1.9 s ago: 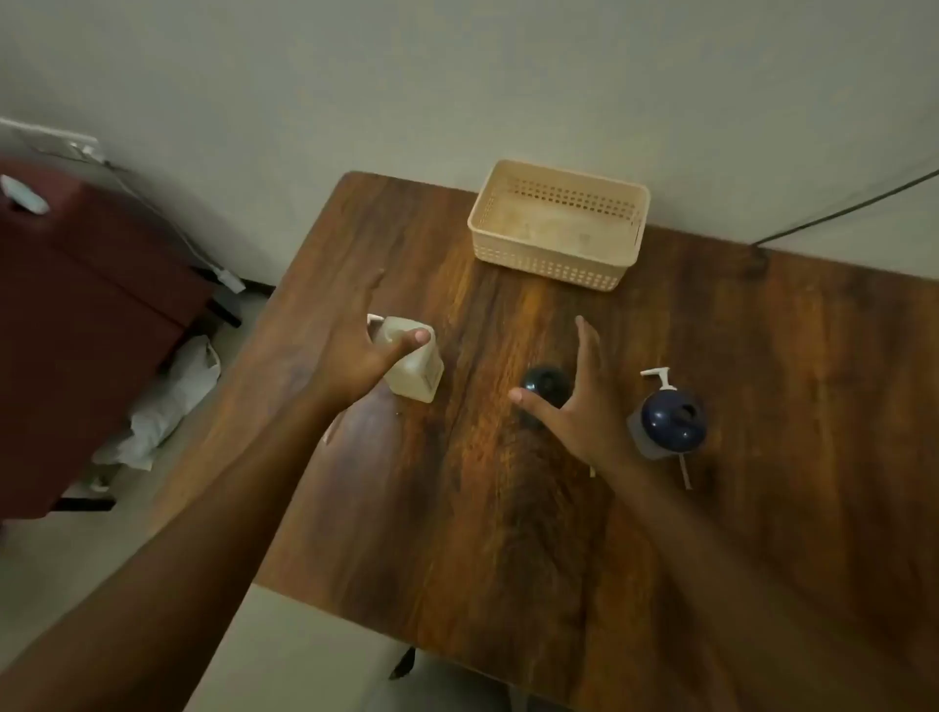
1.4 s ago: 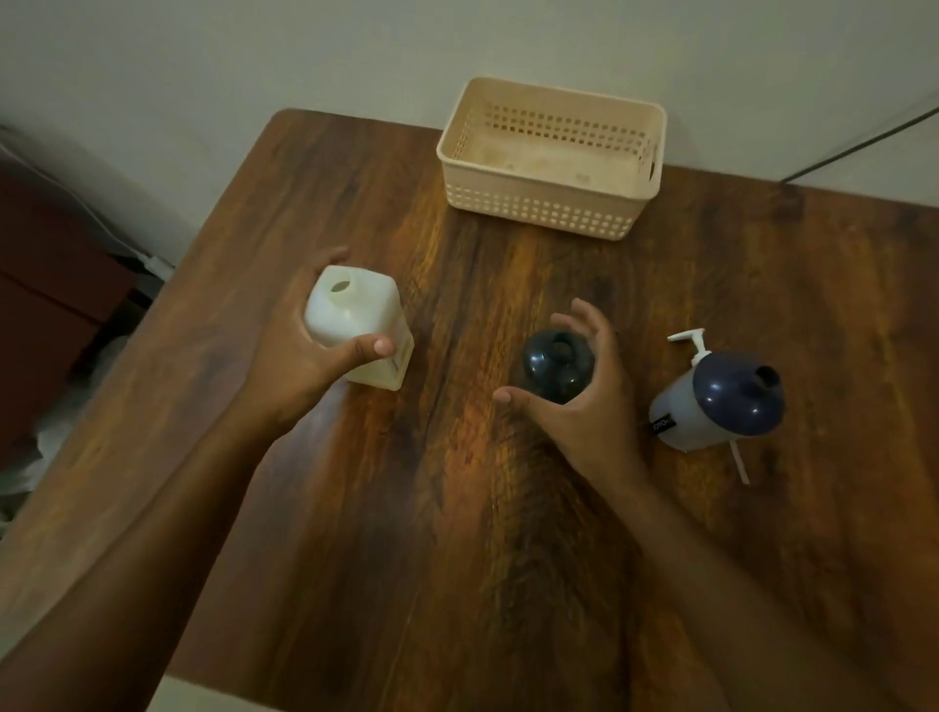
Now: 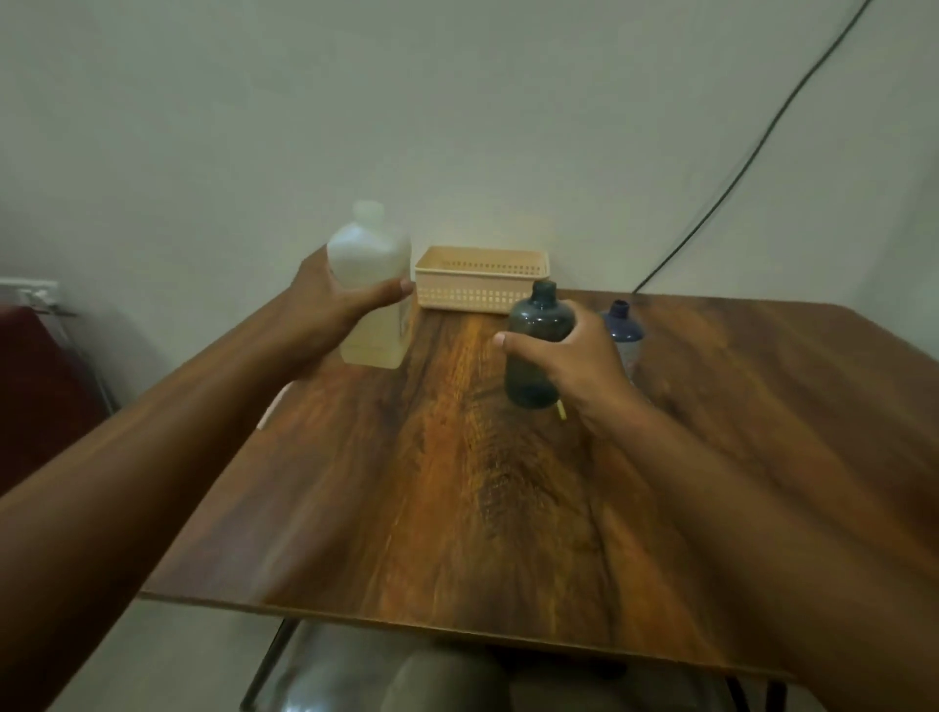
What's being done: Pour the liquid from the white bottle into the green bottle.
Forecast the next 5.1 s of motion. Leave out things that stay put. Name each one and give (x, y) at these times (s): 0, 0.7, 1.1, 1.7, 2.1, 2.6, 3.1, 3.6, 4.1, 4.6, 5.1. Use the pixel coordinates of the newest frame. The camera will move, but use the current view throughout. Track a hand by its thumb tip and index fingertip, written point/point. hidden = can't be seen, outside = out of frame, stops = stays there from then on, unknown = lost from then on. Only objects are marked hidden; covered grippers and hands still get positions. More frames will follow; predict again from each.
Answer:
white translucent bottle: (371, 289) (446, 306) (473, 306) (476, 318) (468, 311) (464, 303) (462, 300) (460, 297) (456, 297) stops
dark green bottle: (537, 346) (559, 334) (582, 341) (583, 356) (580, 359) (579, 363) (579, 369) (575, 370) (568, 372) (565, 374) (562, 377)
left hand: (413, 281)/(391, 239) (487, 324)/(470, 240) (507, 333)/(497, 244) (507, 352)/(507, 258) (494, 355)/(504, 263) (486, 352)/(506, 263) (484, 351)/(507, 263) (478, 351)/(507, 263) (473, 350)/(505, 262) stops
right hand: (495, 333)/(527, 304) (510, 329)/(534, 284) (535, 339)/(556, 290) (536, 357)/(562, 317) (533, 356)/(558, 309) (532, 361)/(557, 315) (530, 365)/(558, 323) (529, 366)/(553, 322) (526, 369)/(551, 325) stops

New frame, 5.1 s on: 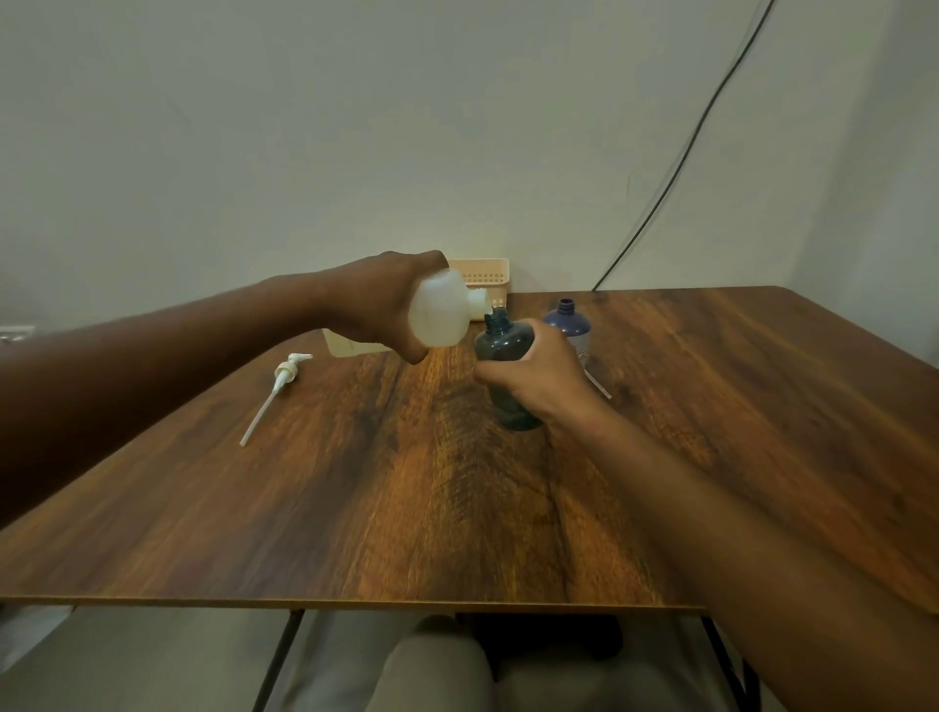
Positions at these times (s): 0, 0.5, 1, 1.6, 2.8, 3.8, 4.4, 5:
dark green bottle: (509, 370) (507, 368) (507, 369) (504, 372) (499, 376) (497, 375) (499, 378) (496, 357)
left hand: (425, 357)/(450, 279) (422, 352)/(449, 274) (423, 352)/(452, 274) (418, 355)/(449, 277) (412, 357)/(447, 279) (411, 352)/(445, 278) (412, 355)/(446, 281) (434, 339)/(433, 271)
right hand: (474, 372)/(497, 328) (472, 369)/(495, 326) (471, 371)/(494, 327) (466, 373)/(491, 331) (461, 378)/(487, 337) (460, 377)/(485, 336) (460, 377)/(484, 339) (456, 347)/(487, 312)

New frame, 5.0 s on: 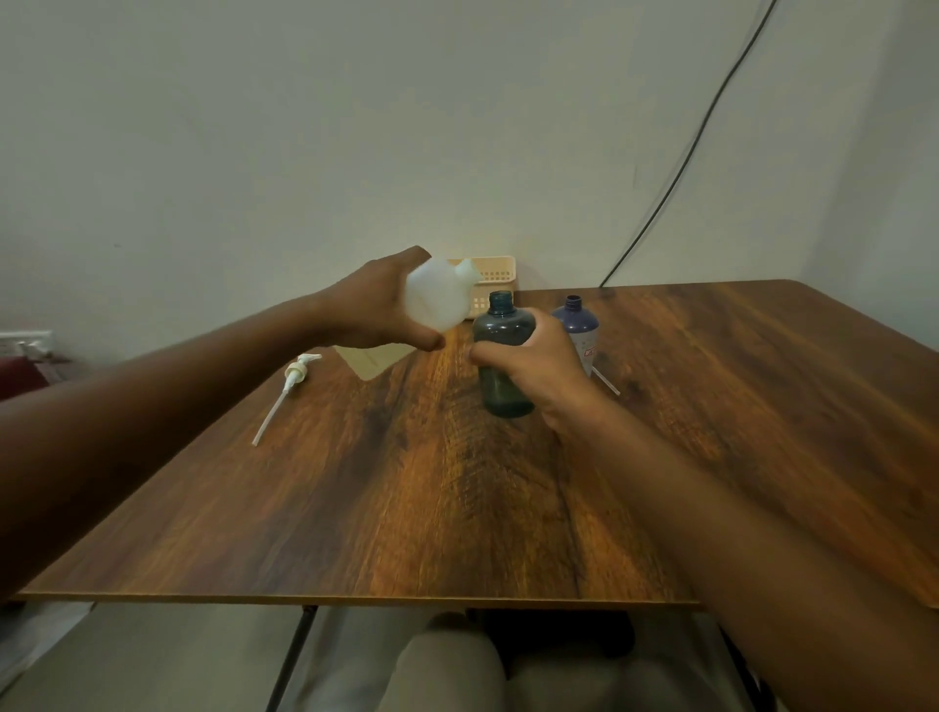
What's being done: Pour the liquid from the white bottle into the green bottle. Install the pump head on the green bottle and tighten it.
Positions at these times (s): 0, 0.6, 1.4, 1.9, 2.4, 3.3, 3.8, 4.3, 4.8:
white translucent bottle: (409, 316) (361, 334) (333, 373) stops
dark green bottle: (505, 357) (486, 365) (467, 377) (493, 380) (588, 379) (635, 392) (622, 389) (563, 372) (504, 363)
dark pump head with yellow tube: hidden hidden hidden hidden (508, 364) (508, 364) (505, 360) (464, 301) (431, 173)
left hand: (442, 340)/(441, 272) (399, 332)/(377, 289) (360, 370)/(336, 331) (363, 330)/(318, 275) (485, 324)/(466, 254) (546, 342)/(526, 312) (514, 356)/(510, 352) (474, 310)/(469, 276) (446, 190)/(446, 133)
right hand: (465, 348)/(495, 312) (443, 355)/(472, 325) (428, 370)/(454, 338) (454, 370)/(482, 340) (542, 365)/(579, 337) (595, 379)/(624, 347) (580, 379)/(610, 348) (523, 361)/(545, 336) (458, 353)/(489, 317)

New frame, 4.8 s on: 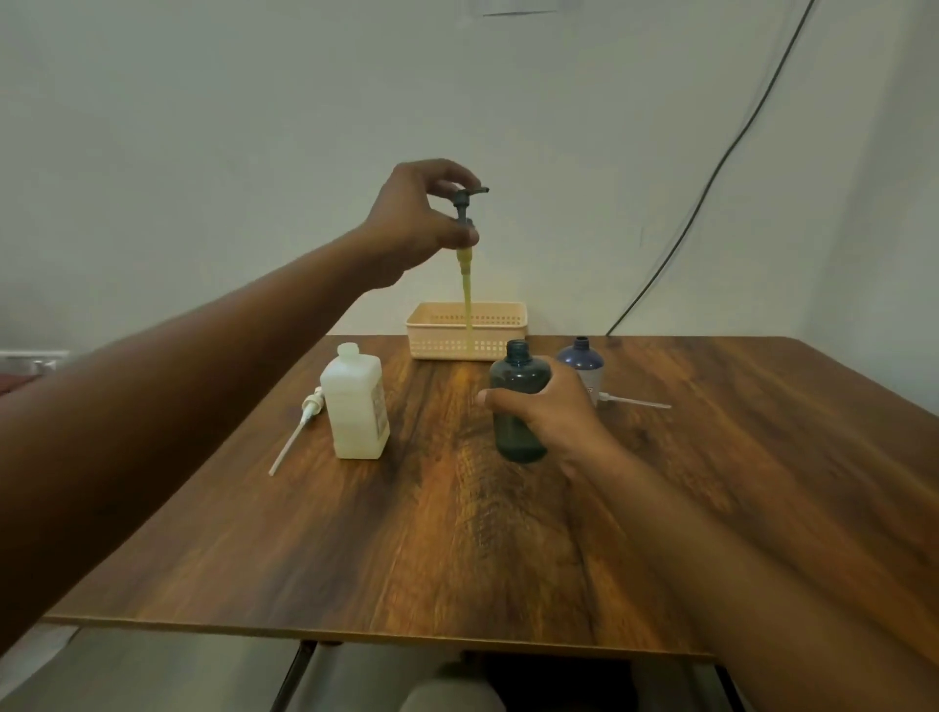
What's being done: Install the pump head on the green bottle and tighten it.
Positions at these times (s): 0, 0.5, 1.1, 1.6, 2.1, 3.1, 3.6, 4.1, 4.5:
dark green bottle: (519, 404) (507, 403) (520, 390) (524, 389) (529, 388) (540, 378) (543, 384) (544, 387) (549, 374)
dark pump head with yellow tube: (464, 230) (491, 202) (521, 292) (524, 313) (534, 307) (540, 295) (545, 301) (550, 303) (558, 291)
left hand: (475, 244)/(477, 195) (505, 213)/(506, 153) (530, 302)/(536, 247) (534, 334)/(538, 278) (544, 322)/(526, 260) (554, 314)/(534, 246) (543, 318)/(550, 263) (552, 322)/(567, 302) (557, 296)/(567, 288)
right hand: (477, 392)/(507, 359) (461, 388)/(495, 359) (478, 370)/(518, 341) (482, 368)/(518, 340) (487, 366)/(522, 337) (500, 354)/(528, 326) (503, 364)/(530, 334) (508, 375)/(524, 341) (511, 355)/(528, 328)

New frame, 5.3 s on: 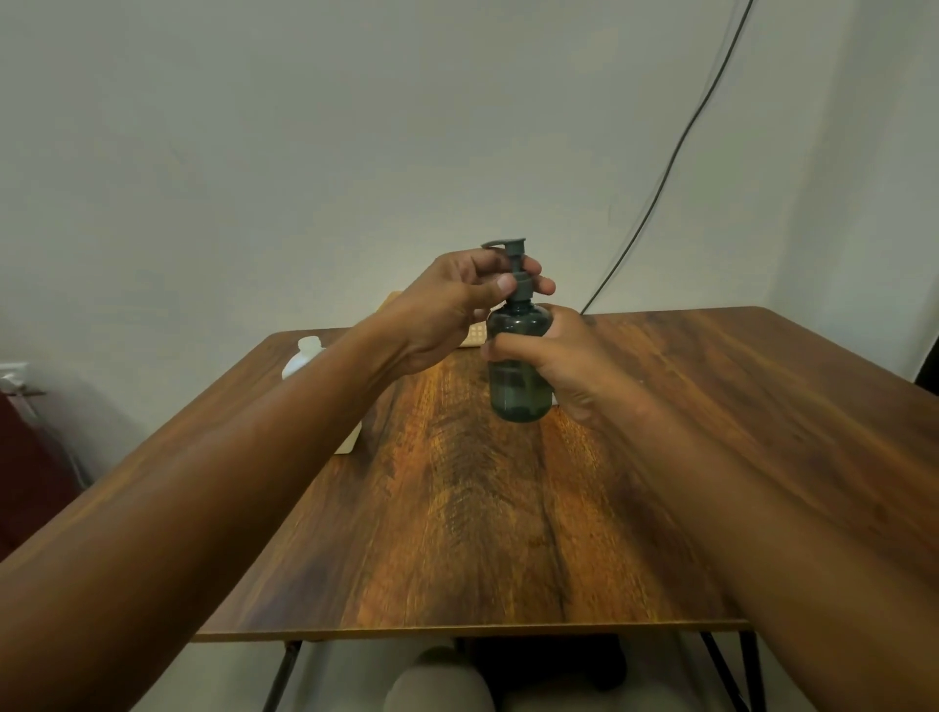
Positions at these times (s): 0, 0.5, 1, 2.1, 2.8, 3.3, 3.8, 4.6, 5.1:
dark green bottle: (521, 360) (523, 358) (524, 358) (520, 380) (518, 379) (514, 370) (457, 317) (404, 269) (407, 291)
dark pump head with yellow tube: (519, 277) (518, 276) (522, 276) (521, 284) (519, 284) (509, 276) (448, 240) (404, 225) (408, 259)
left hand: (511, 282)/(532, 274) (507, 277)/(532, 274) (515, 282)/(535, 273) (519, 295)/(542, 286) (516, 294)/(537, 283) (502, 286)/(525, 276) (417, 218)/(424, 204) (368, 268)/(360, 247) (372, 294)/(364, 275)
right hand: (481, 348)/(495, 325) (481, 345)/(498, 319) (484, 344)/(498, 318) (501, 363)/(477, 335) (495, 376)/(471, 348) (504, 365)/(468, 335) (424, 307)/(431, 284) (384, 264)/(403, 245) (392, 292)/(407, 272)

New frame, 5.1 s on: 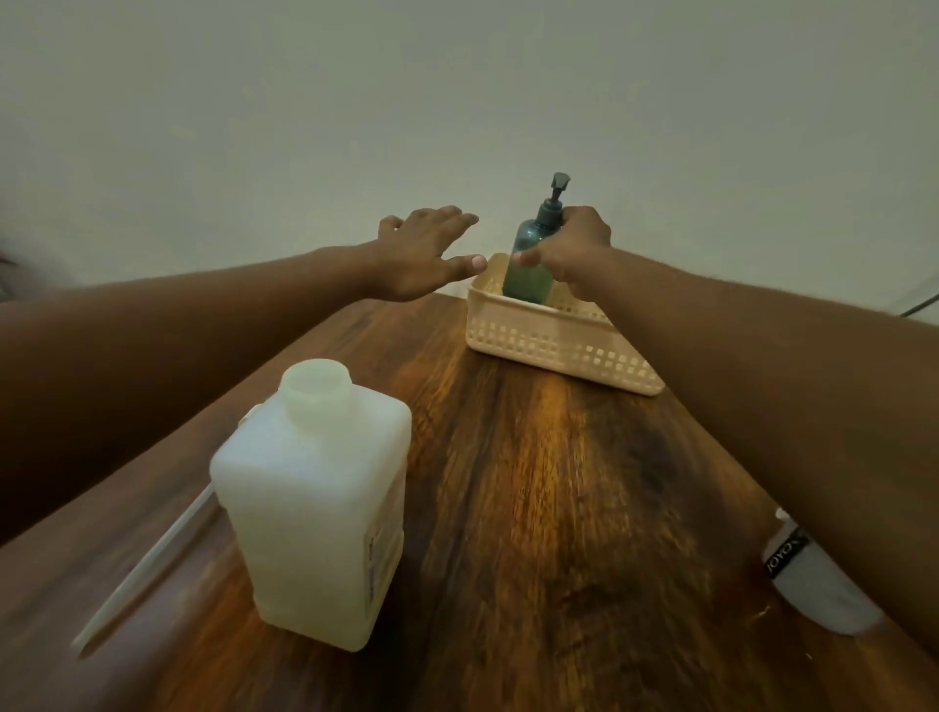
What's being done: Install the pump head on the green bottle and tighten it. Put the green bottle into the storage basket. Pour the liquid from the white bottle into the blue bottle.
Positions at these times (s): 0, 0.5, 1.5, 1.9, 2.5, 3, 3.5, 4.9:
white translucent bottle: (318, 506) (318, 506) (318, 506) (318, 506) (331, 492) (574, 469) (628, 452) outside
dark green bottle: (534, 263) (513, 273) (516, 272) (516, 272) (516, 272) (516, 272) (516, 272) hidden
dark pump head with yellow tube: (553, 206) (523, 228) (526, 226) (526, 226) (526, 226) (526, 226) (526, 226) hidden
blue bottle with pale label: (822, 575) (822, 575) (822, 575) (822, 575) (822, 575) (822, 575) (857, 530) outside
left hand: (480, 253)/(471, 213) (468, 272)/(459, 237) (352, 267)/(341, 207) (217, 317)/(264, 248) (402, 604)/(319, 414) (708, 580)/(613, 395) (757, 550)/(653, 373) unknown
right hand: (509, 256)/(540, 227) (489, 276)/(518, 248) (491, 278)/(540, 250) (512, 339)/(612, 251) (714, 371)/(801, 242) outside (848, 552)/(892, 466) outside

